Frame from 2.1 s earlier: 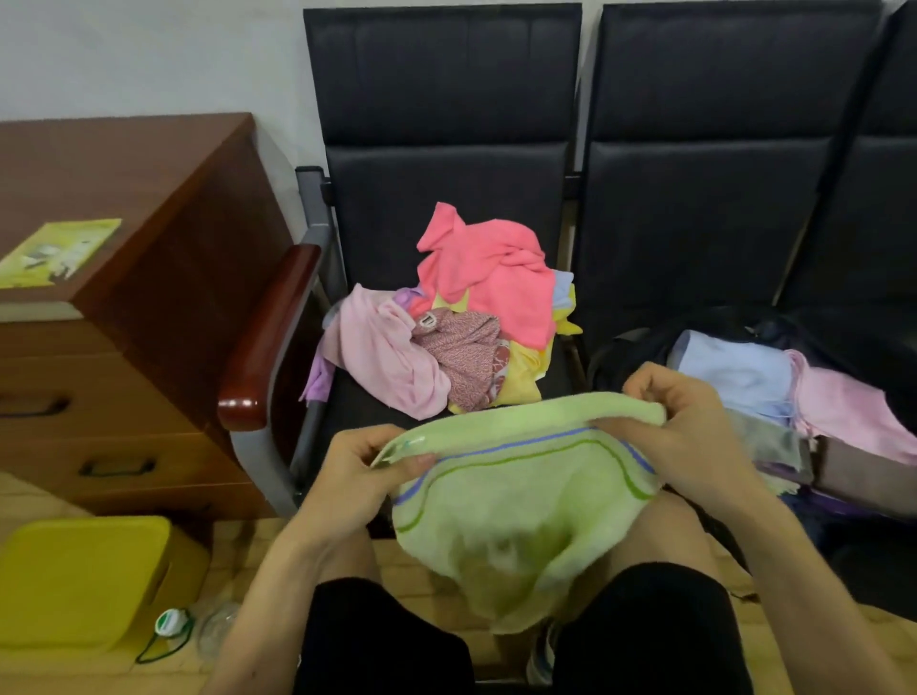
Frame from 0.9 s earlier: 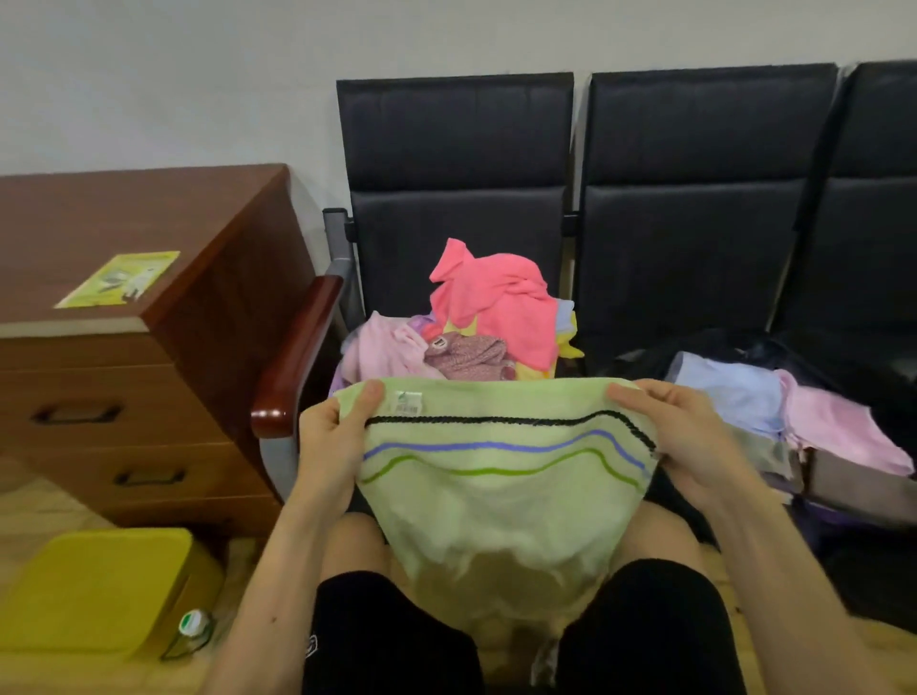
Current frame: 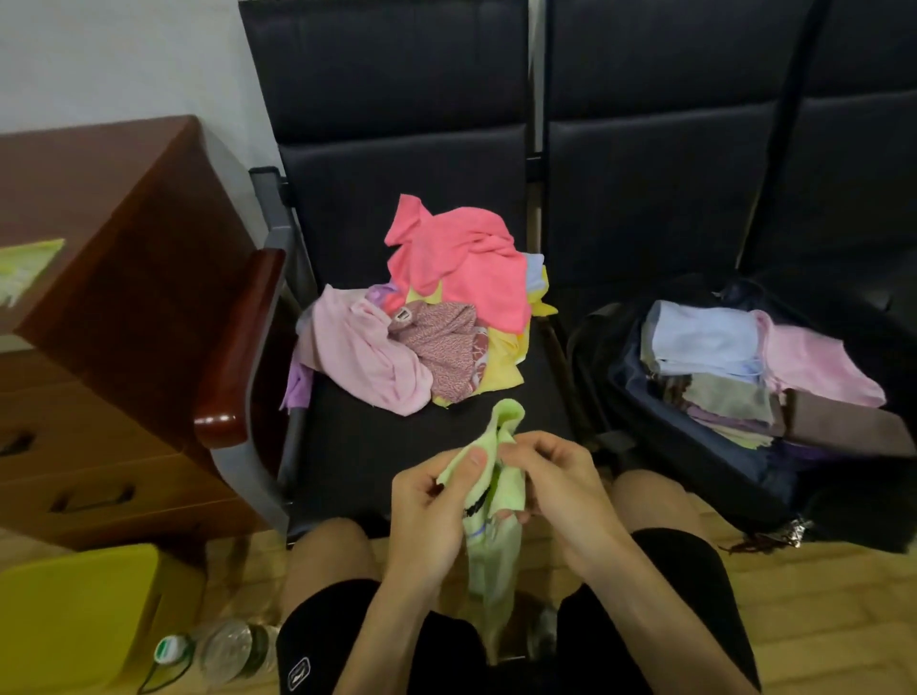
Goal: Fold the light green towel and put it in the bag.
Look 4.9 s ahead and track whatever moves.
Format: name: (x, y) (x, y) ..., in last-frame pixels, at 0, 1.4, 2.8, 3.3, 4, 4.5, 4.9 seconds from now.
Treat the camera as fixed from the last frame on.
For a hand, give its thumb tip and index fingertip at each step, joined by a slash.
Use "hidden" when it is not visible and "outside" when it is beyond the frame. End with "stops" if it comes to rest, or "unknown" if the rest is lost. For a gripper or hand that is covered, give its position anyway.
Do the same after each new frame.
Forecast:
light green striped towel: (494, 509) (467, 461) (491, 407) (453, 469) (464, 499) (480, 431) (478, 459)
left hand: (481, 450)/(505, 465) (457, 365)/(481, 383) (459, 368)/(482, 353) (399, 346)/(413, 342) (435, 374)/(464, 364) (414, 348)/(410, 333) (411, 360)/(412, 313)
right hand: (496, 448)/(493, 458) (505, 424)/(497, 389) (601, 214)/(529, 254) (490, 448)/(458, 417) (500, 394)/(460, 383) (541, 317)/(518, 324) (528, 340)/(525, 298)

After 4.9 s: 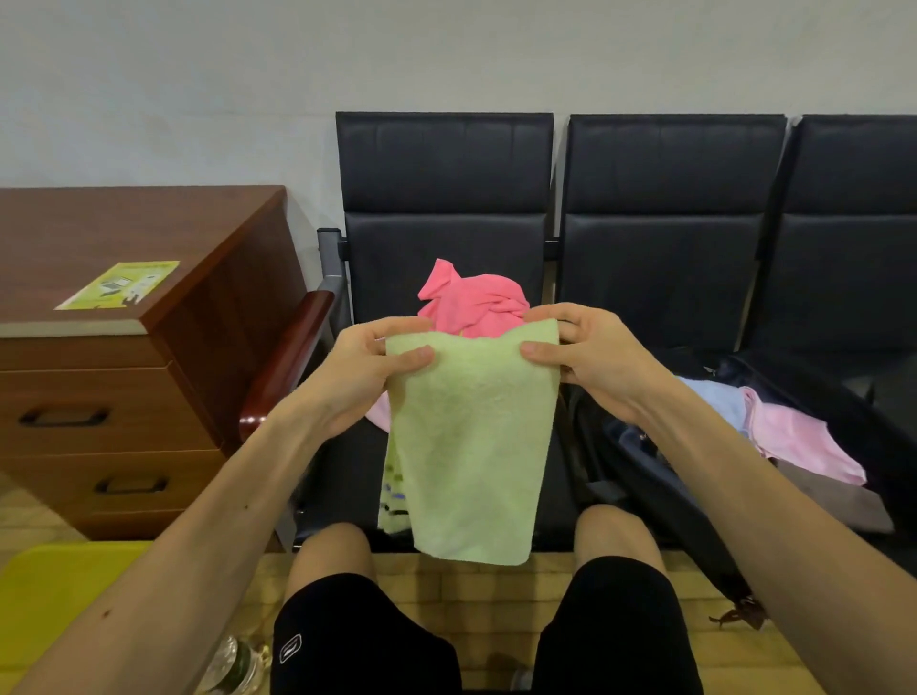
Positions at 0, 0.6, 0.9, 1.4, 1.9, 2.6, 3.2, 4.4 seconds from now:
light green striped towel: (473, 441) (482, 438) (478, 456) (479, 451) (488, 437) (499, 478) (473, 497) (492, 440)
left hand: (431, 355)/(436, 326) (446, 374)/(448, 356) (435, 397)/(434, 370) (438, 395)/(431, 388) (449, 351)/(461, 354) (431, 394)/(482, 423) (450, 461)/(450, 456) (452, 420)/(446, 377)
right hand: (519, 353)/(520, 324) (532, 345)/(522, 349) (519, 399)/(515, 378) (522, 398)/(539, 402) (555, 381)/(527, 384) (509, 400)/(485, 398) (500, 474)/(516, 451) (524, 411)/(532, 382)

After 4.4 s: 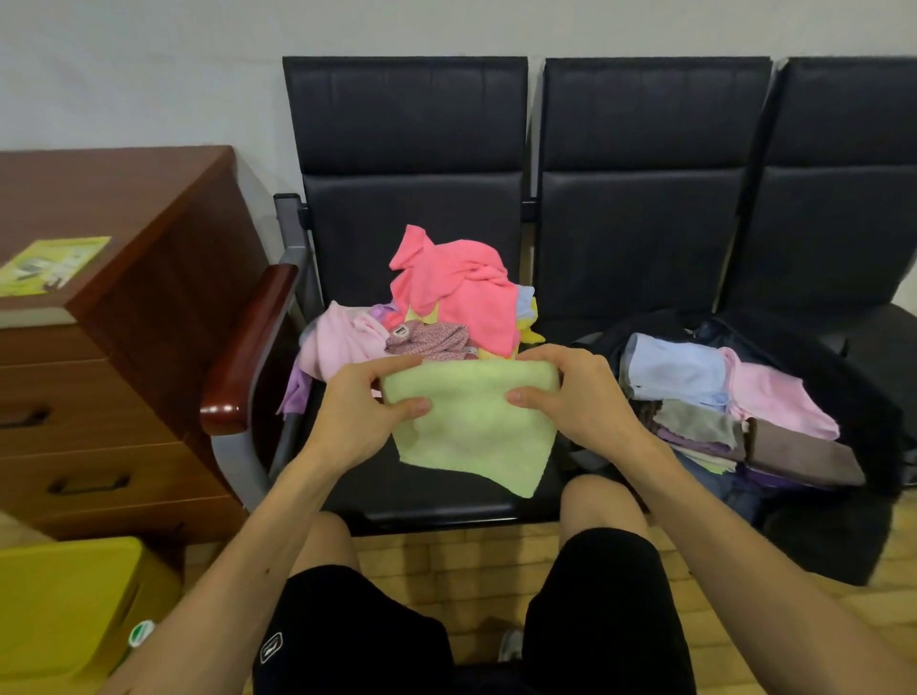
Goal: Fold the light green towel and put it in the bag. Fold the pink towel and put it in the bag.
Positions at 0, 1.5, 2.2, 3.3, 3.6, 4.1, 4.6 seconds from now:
light green striped towel: (473, 420) (642, 400) (682, 367) stops
light pink towel: (344, 338) (344, 338) (344, 338) (374, 318) (360, 335) (356, 357) (395, 434)
left hand: (429, 404)/(420, 357) (624, 396)/(628, 407) (662, 351)/(649, 343) (424, 384)/(416, 391) (411, 407)/(401, 410) (409, 452)/(403, 455) (412, 388)/(421, 396)
right hand: (506, 391)/(514, 358) (677, 367)/(669, 355) (711, 355)/(715, 347) (461, 384)/(458, 384) (413, 423)/(407, 407) (410, 455)/(413, 458) (427, 385)/(431, 402)

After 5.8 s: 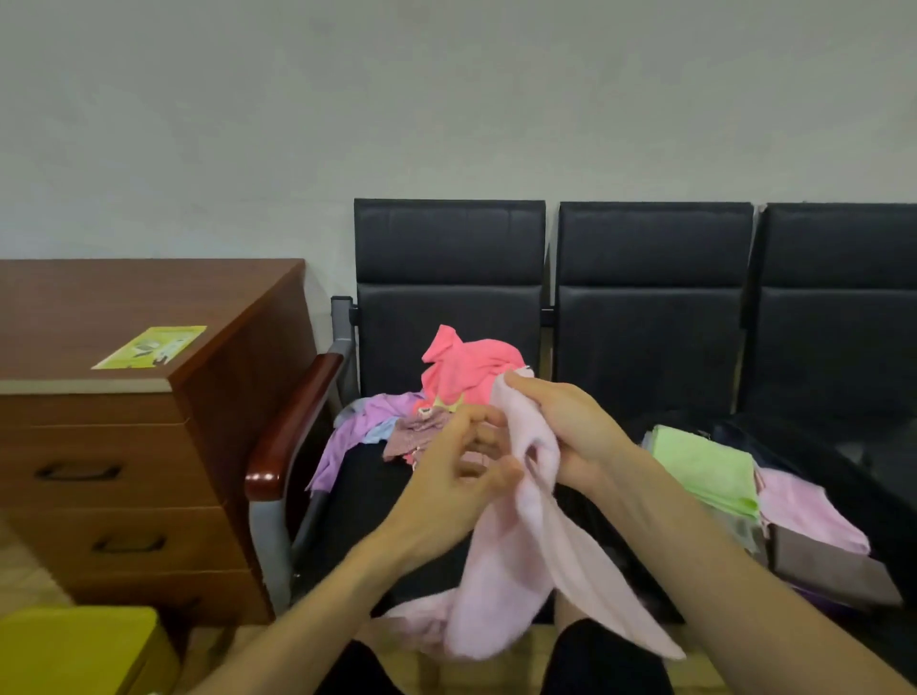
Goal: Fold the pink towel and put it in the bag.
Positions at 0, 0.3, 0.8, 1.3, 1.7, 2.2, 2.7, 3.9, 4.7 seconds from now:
light pink towel: (519, 530) (484, 533) (457, 566) (496, 562) (492, 545) (477, 555) (468, 548) (466, 543) (482, 546)
left hand: (522, 466)/(515, 429) (495, 465)/(508, 426) (507, 455)/(514, 449) (407, 519)/(420, 520) (384, 473)/(396, 479) (392, 503)/(400, 510) (456, 519)/(474, 525) (451, 490)/(465, 494) (459, 451)/(462, 473)
right hand: (499, 376)/(490, 389) (513, 404)/(507, 405) (498, 500)/(511, 446) (544, 479)/(534, 468) (592, 495)/(586, 506) (550, 513)/(544, 532) (497, 522)/(490, 536) (534, 507)/(532, 536) (512, 487)/(521, 471)

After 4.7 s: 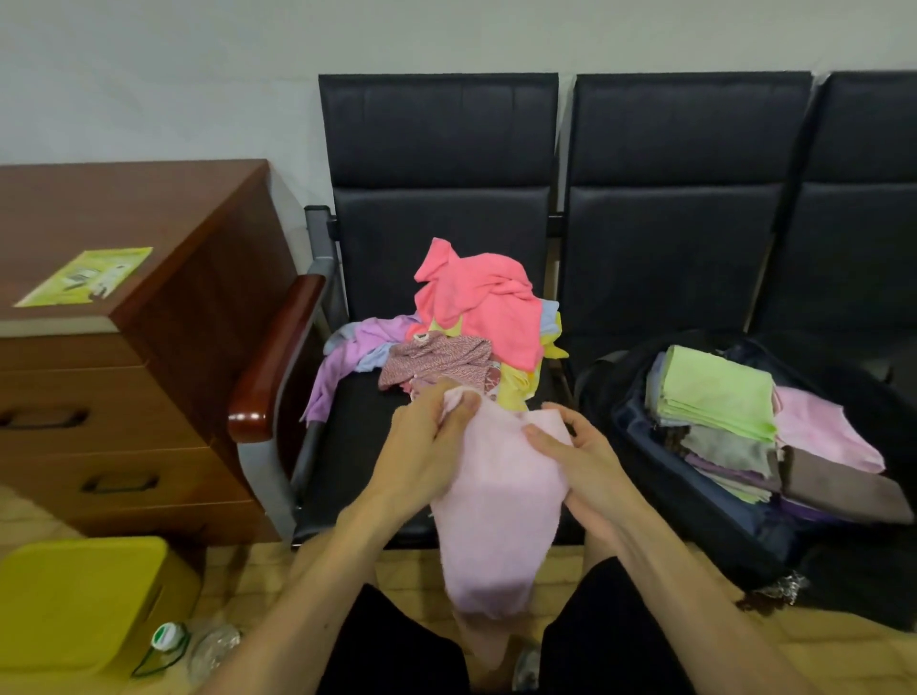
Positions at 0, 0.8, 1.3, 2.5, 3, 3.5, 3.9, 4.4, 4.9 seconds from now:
light pink towel: (497, 502) (467, 469) (506, 464) (479, 490) (478, 469) (469, 480) (484, 464) stops
left hand: (467, 394)/(471, 419) (380, 340)/(396, 358) (434, 393)/(496, 407) (475, 441)/(461, 427) (442, 414)/(440, 353) (432, 423)/(440, 399) (429, 381)/(428, 376) (437, 384)/(426, 374) (445, 369)/(437, 366)
right hand: (527, 429)/(536, 410) (490, 489)/(477, 496) (544, 324)/(520, 321) (527, 416)/(542, 416) (519, 417)/(525, 338) (523, 412)/(519, 386) (535, 383)/(534, 354) (552, 365)/(547, 345) (568, 374)/(600, 407)

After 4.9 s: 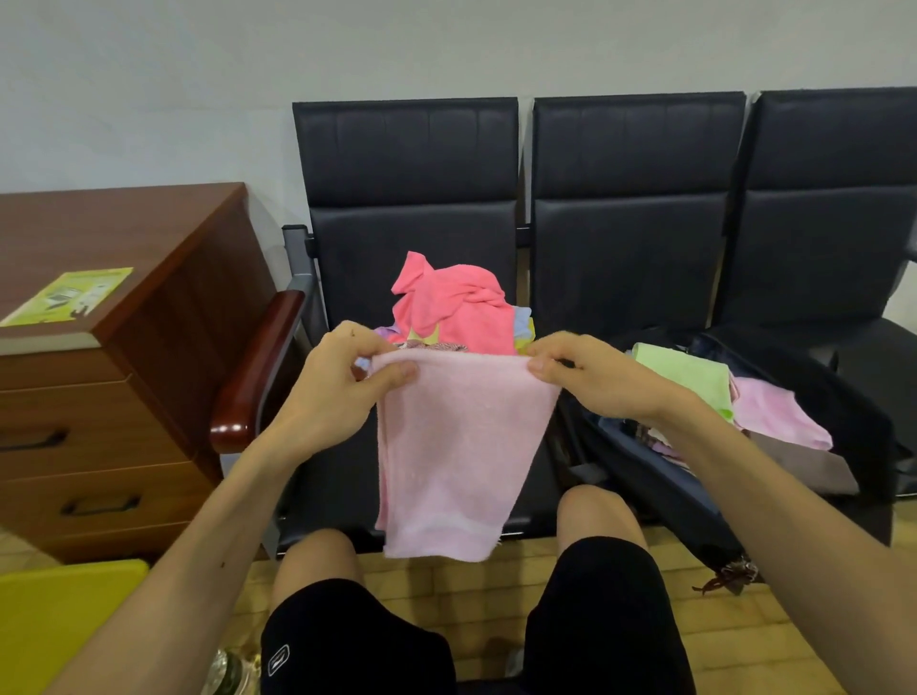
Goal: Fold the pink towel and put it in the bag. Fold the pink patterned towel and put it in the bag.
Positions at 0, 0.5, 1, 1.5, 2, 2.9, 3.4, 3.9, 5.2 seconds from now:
light pink towel: (458, 447) (430, 478) (475, 473) (456, 495) (453, 465) (482, 454) (516, 440) (620, 419) (688, 381)
left hand: (412, 362)/(407, 361) (380, 318)/(380, 327) (359, 384)/(414, 394) (409, 428)/(421, 431) (407, 393)/(386, 386) (428, 397)/(423, 389) (494, 372)/(475, 378) (601, 314)/(601, 316) (659, 378)/(643, 359)
right hand: (526, 363)/(557, 392) (460, 502)/(446, 486) (479, 410)/(461, 402) (476, 440)/(474, 414) (494, 406)/(498, 378) (550, 381)/(536, 370) (557, 415)/(562, 400) (652, 428)/(639, 399) (715, 371)/(725, 376)

